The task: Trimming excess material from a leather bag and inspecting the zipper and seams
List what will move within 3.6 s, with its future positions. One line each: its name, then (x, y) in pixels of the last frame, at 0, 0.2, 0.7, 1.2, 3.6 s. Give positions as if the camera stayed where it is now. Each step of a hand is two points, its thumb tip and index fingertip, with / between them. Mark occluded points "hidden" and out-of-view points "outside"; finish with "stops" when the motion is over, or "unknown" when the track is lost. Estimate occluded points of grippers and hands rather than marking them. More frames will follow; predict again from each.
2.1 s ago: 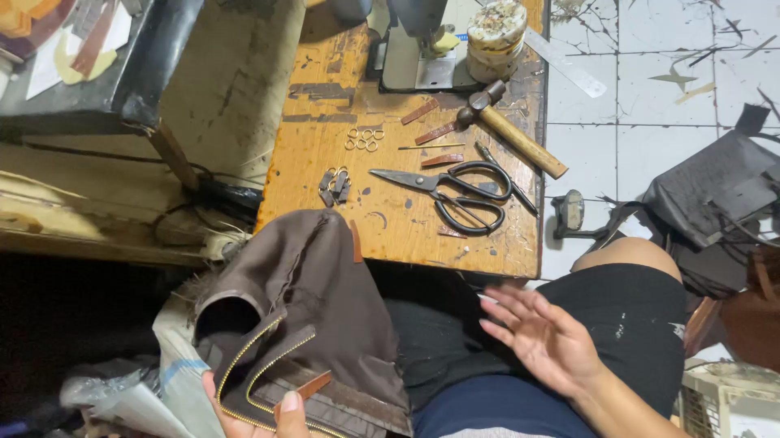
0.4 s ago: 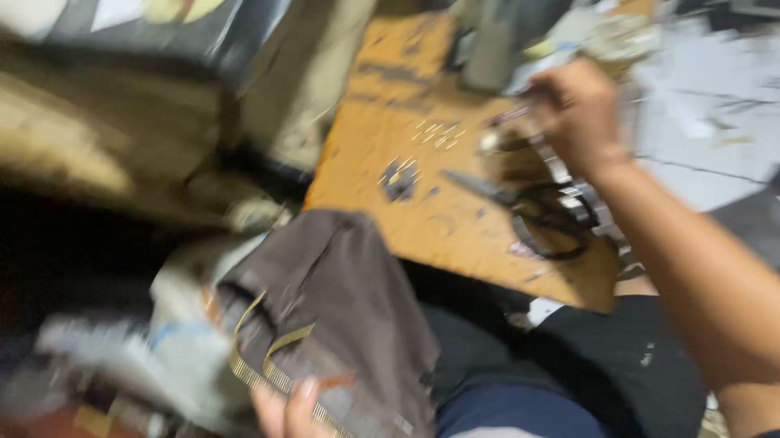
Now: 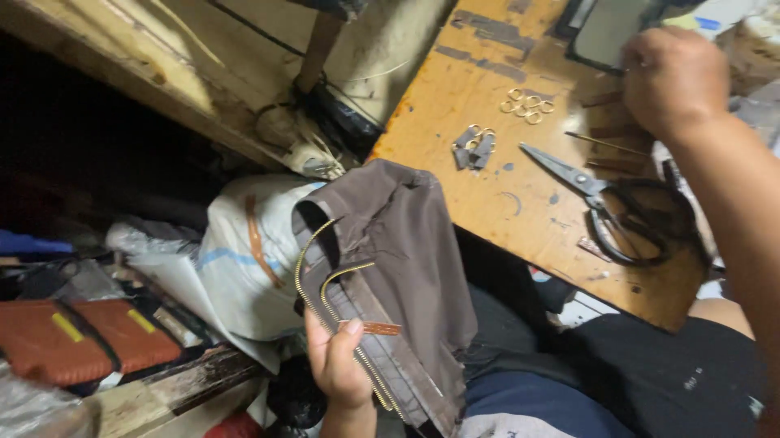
brown fabric bag lining with gold zipper: (388, 292) (388, 286) (385, 274) (404, 259) (394, 276)
short brown leather tab: (375, 328) (377, 329) (374, 331) (397, 333) hidden
left hand: (356, 326)/(317, 267) (359, 326)/(319, 278) (355, 327)/(318, 282) (384, 331)/(340, 277) (400, 345)/(342, 289)
right hand: (640, 60)/(630, 59) (626, 61)/(620, 42) (634, 83)/(643, 93) (429, 344)/(413, 321) (603, 69)/(617, 55)

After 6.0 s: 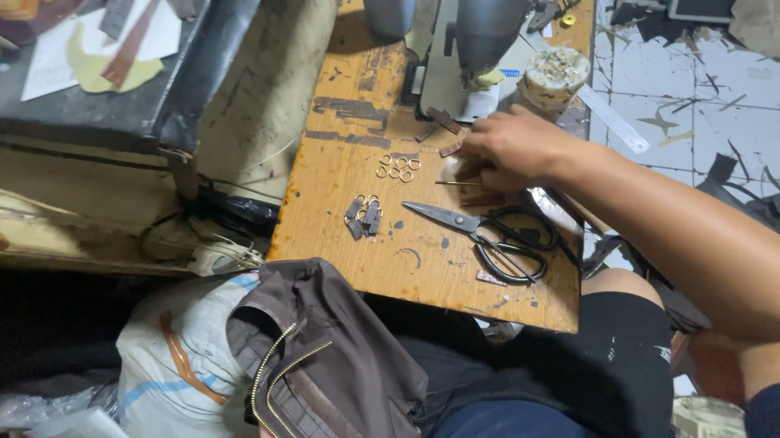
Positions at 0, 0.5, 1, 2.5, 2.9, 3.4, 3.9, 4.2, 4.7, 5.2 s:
brown fabric bag lining with gold zipper: hidden hidden (401, 400) outside outside (467, 433) outside outside outside (196, 393)
right hand: (485, 175)/(473, 155) (498, 153)/(502, 154) (572, 431)/(561, 410) outside/(419, 432) (478, 380)/(459, 378) (535, 337)/(513, 324) (518, 355)/(519, 337) (509, 362)/(511, 339) (488, 381)/(478, 355) (508, 365)/(500, 346)

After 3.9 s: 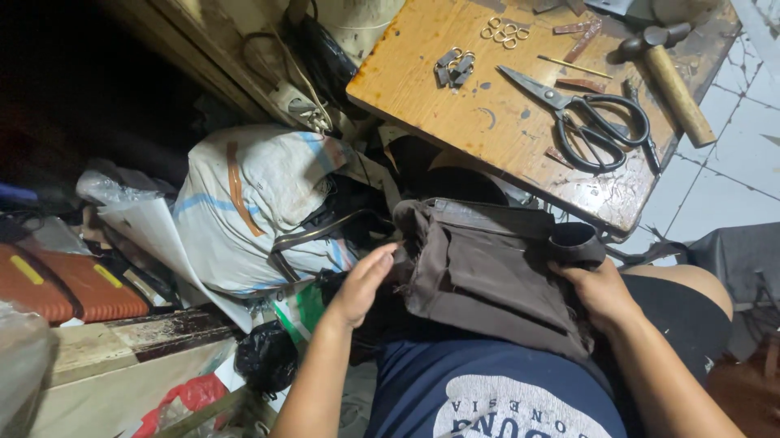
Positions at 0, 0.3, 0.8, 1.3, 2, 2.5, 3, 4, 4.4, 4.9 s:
brown fabric bag lining with gold zipper: (494, 274) (489, 274) (427, 248) (303, 103) (311, 127) (298, 111) stops
black-handled scissors: (562, 103) (562, 103) (562, 103) (562, 103) (562, 103) (562, 103) (562, 103) (557, 106) (644, 79) (587, 138)
thin dark pointed stick: (583, 138) (583, 138) (583, 138) (583, 138) (583, 138) (583, 138) (583, 138) (524, 105) (502, 93) (490, 77)
left hand: (386, 258)/(394, 242) (412, 291)/(411, 252) (361, 289)/(371, 284) (218, 231)/(221, 215) (293, 241)/(287, 235) (288, 242)/(277, 249) (344, 174)/(325, 155) (584, 144)/(580, 139) (492, 96)/(487, 95) (471, 93)/(482, 85)
right hand: (545, 263)/(552, 251) (535, 263)/(544, 250) (511, 267)/(507, 249) (530, 273)/(527, 259) (569, 276)/(567, 275) (652, 237)/(654, 234) (606, 145)/(625, 116) (587, 144)/(601, 130) (658, 139)/(679, 127) (625, 183)/(634, 166)

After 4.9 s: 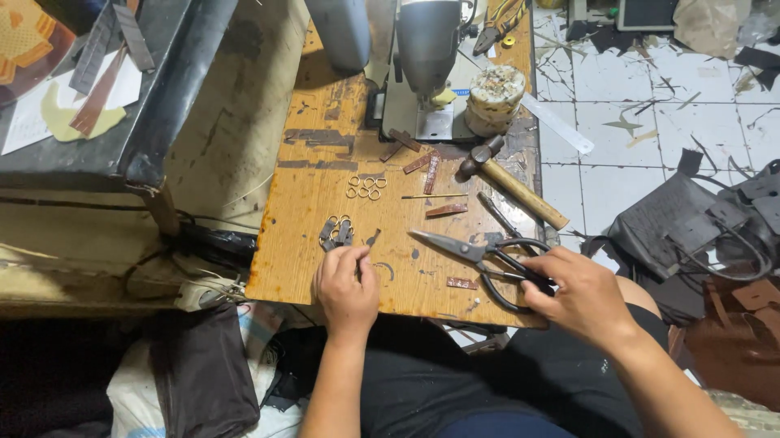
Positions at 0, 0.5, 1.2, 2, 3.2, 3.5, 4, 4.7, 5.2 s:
long brown leather strip: (116, 67) (116, 67) (116, 67) (116, 67) (31, 131) (447, 287) (436, 370) (442, 363) (434, 348)
short reddish-brown leather tab: (446, 211) (446, 211) (446, 211) (446, 211) (446, 211) (446, 211) (446, 211) (438, 210) (437, 261)
left hand: (362, 260)/(368, 251) (364, 263)/(364, 251) (326, 261)/(333, 264) (73, 111)/(76, 99) (57, 326)/(66, 314) (383, 385)/(387, 378) (375, 366)/(385, 354) (367, 381)/(368, 359) (370, 363)/(373, 342)
right hand: (528, 282)/(526, 263) (522, 266)/(522, 260) (518, 249)/(522, 248) (540, 261)/(541, 255) (499, 275)/(485, 264) (441, 295)/(423, 277) (444, 376)/(442, 359) (456, 210)/(460, 208) (473, 261)/(463, 254)

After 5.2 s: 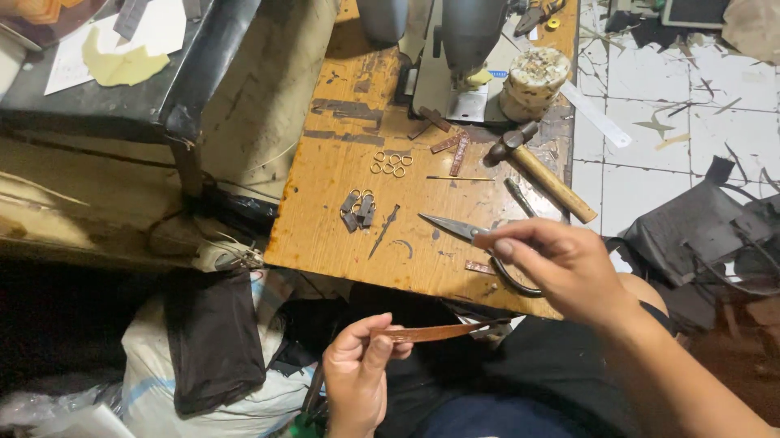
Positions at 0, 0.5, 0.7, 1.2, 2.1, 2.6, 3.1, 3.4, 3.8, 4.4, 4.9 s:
black-handled scissors: (485, 237) (485, 237) (485, 237) (485, 237) (485, 237) (485, 237) (520, 237) (526, 332) (471, 345) stops
long brown leather strip: (451, 331) (455, 327) (457, 333) (467, 341) (568, 329) (428, 254) (417, 197) (431, 207) (475, 255) (476, 248) (472, 253)
short reddish-brown leather tab: (459, 246) (455, 323) (457, 328) (441, 335) (444, 388) (389, 343) (386, 289) (396, 289) (431, 319) (426, 309) (406, 296)
left hand: (385, 340)/(388, 320) (456, 336)/(444, 310) (458, 340)/(449, 315) (427, 336)/(425, 317) (455, 390)/(458, 373) (384, 348)/(385, 344) (382, 296)/(382, 289) (393, 295)/(393, 288) (427, 324)/(429, 319) (423, 313)/(425, 311) (401, 301)/(404, 294)
right hand: (499, 248)/(489, 241) (473, 329)/(468, 322) (474, 335)/(467, 327) (480, 344)/(455, 324) (474, 387)/(468, 383) (550, 266)/(547, 246) (557, 277)/(572, 264) (515, 370)/(548, 369) (471, 378)/(489, 376) (470, 367)/(487, 374) (471, 372)/(497, 377)

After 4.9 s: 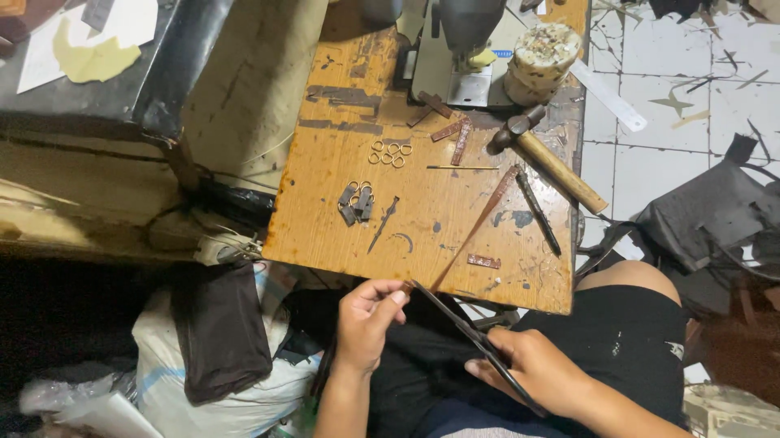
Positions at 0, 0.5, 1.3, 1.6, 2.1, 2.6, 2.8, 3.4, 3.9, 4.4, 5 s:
black-handled scissors: (469, 332) (511, 248) (487, 235) stops
short reddish-brown leather tab: (406, 287) (410, 235) (418, 206) (444, 194) (499, 170) (546, 159) (551, 161) (564, 187) (483, 206) (481, 102) hidden
long flat dark hand tool: (537, 211) (537, 211) (537, 211) (537, 211) (537, 211) (537, 211) (537, 211) (537, 211) (537, 211) (543, 187) (623, 61)
left hand: (400, 293)/(404, 285) (411, 244)/(402, 221) (400, 224)/(389, 221) (377, 221)/(371, 220) (424, 167)/(425, 161) (427, 175)/(430, 137) (429, 170)/(430, 125) (483, 170)/(482, 157) (475, 225)/(471, 218) (483, 140)/(493, 129) (561, 60)/(514, 35)
right hand: (472, 363)/(499, 369) (525, 281)/(549, 252) (467, 221)/(456, 212) (418, 199)/(412, 186) (500, 168)/(502, 160) (562, 182)/(564, 158) (569, 179)/(570, 160) (579, 195)/(578, 185) (572, 159)/(573, 147) (545, 191)/(557, 192) (627, 86)/(621, 82)

